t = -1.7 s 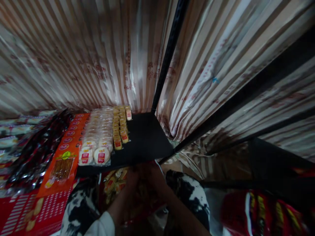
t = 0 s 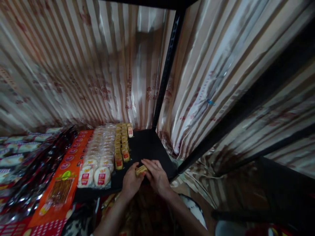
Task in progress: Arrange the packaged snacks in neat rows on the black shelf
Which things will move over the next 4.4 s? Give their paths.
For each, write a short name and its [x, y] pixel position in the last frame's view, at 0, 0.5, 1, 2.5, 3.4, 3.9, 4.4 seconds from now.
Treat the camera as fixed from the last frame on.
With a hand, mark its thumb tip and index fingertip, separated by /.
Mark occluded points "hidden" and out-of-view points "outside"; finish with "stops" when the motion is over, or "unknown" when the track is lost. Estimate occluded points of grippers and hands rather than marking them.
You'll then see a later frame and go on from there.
small yellow snack packet with red label: [141, 170] [138, 146] [131, 134] stops
left hand: [140, 174]/[137, 163] [140, 150]/[139, 143] [136, 140]/[133, 137] [138, 145]/[137, 142] unknown
right hand: [146, 172]/[141, 161] [140, 148]/[139, 146] [132, 136]/[132, 135] [137, 141]/[136, 138] [136, 206]/[132, 200] [131, 193]/[128, 190] [138, 201]/[132, 192]

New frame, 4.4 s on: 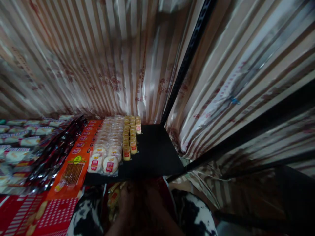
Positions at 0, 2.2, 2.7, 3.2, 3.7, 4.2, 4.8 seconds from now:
left hand: [131, 191]/[132, 185] [142, 137]/[141, 133] [142, 136]/[141, 133] unknown
right hand: [144, 192]/[138, 182] [142, 134]/[142, 130] [141, 134]/[141, 129] [148, 142]/[146, 138] [151, 195]/[144, 187] [136, 210]/[132, 199] [140, 199]/[135, 190]

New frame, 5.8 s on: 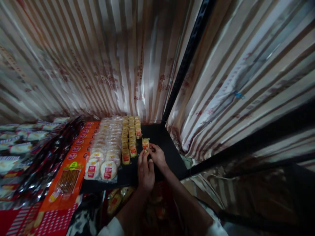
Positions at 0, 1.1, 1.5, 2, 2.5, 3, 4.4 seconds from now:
small yellow snack packet with red label: [146, 144] [139, 134] [138, 136] [138, 136] [138, 136] [138, 136] hidden
small yellow snack packet with red label: hidden hidden hidden hidden hidden [134, 204] [140, 139]
left hand: [149, 159]/[149, 152] [143, 143]/[140, 139] [144, 150]/[141, 145] [128, 216]/[131, 202] [121, 234]/[123, 220] [131, 208]/[132, 193] [144, 147]/[141, 141]
right hand: [147, 147]/[147, 145] [140, 137]/[140, 133] [143, 141]/[144, 137] [139, 198]/[134, 191] [136, 227]/[132, 218] [142, 213]/[140, 211] [142, 141]/[142, 136]

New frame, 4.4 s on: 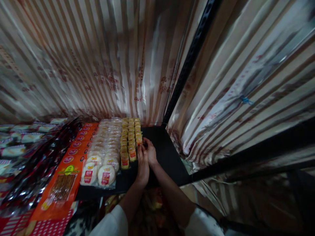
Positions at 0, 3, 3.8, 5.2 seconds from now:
small yellow snack packet with red label: hidden hidden [131, 213] [144, 150]
left hand: [144, 151]/[141, 145] [124, 213]/[126, 202] [123, 214]/[127, 209] unknown
right hand: [141, 145]/[142, 139] [136, 202]/[129, 194] [138, 207]/[134, 209] [146, 153]/[145, 150]

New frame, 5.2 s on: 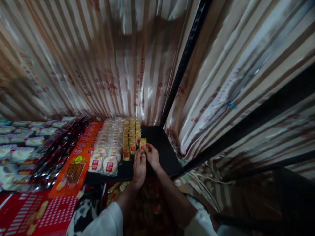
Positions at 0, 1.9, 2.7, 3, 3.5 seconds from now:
small yellow snack packet with red label: hidden hidden hidden [135, 195] [142, 165]
right hand: [144, 147]/[144, 145] [119, 204]/[116, 199] [131, 197]/[128, 195] [141, 198]/[138, 196] [144, 171]/[144, 167]

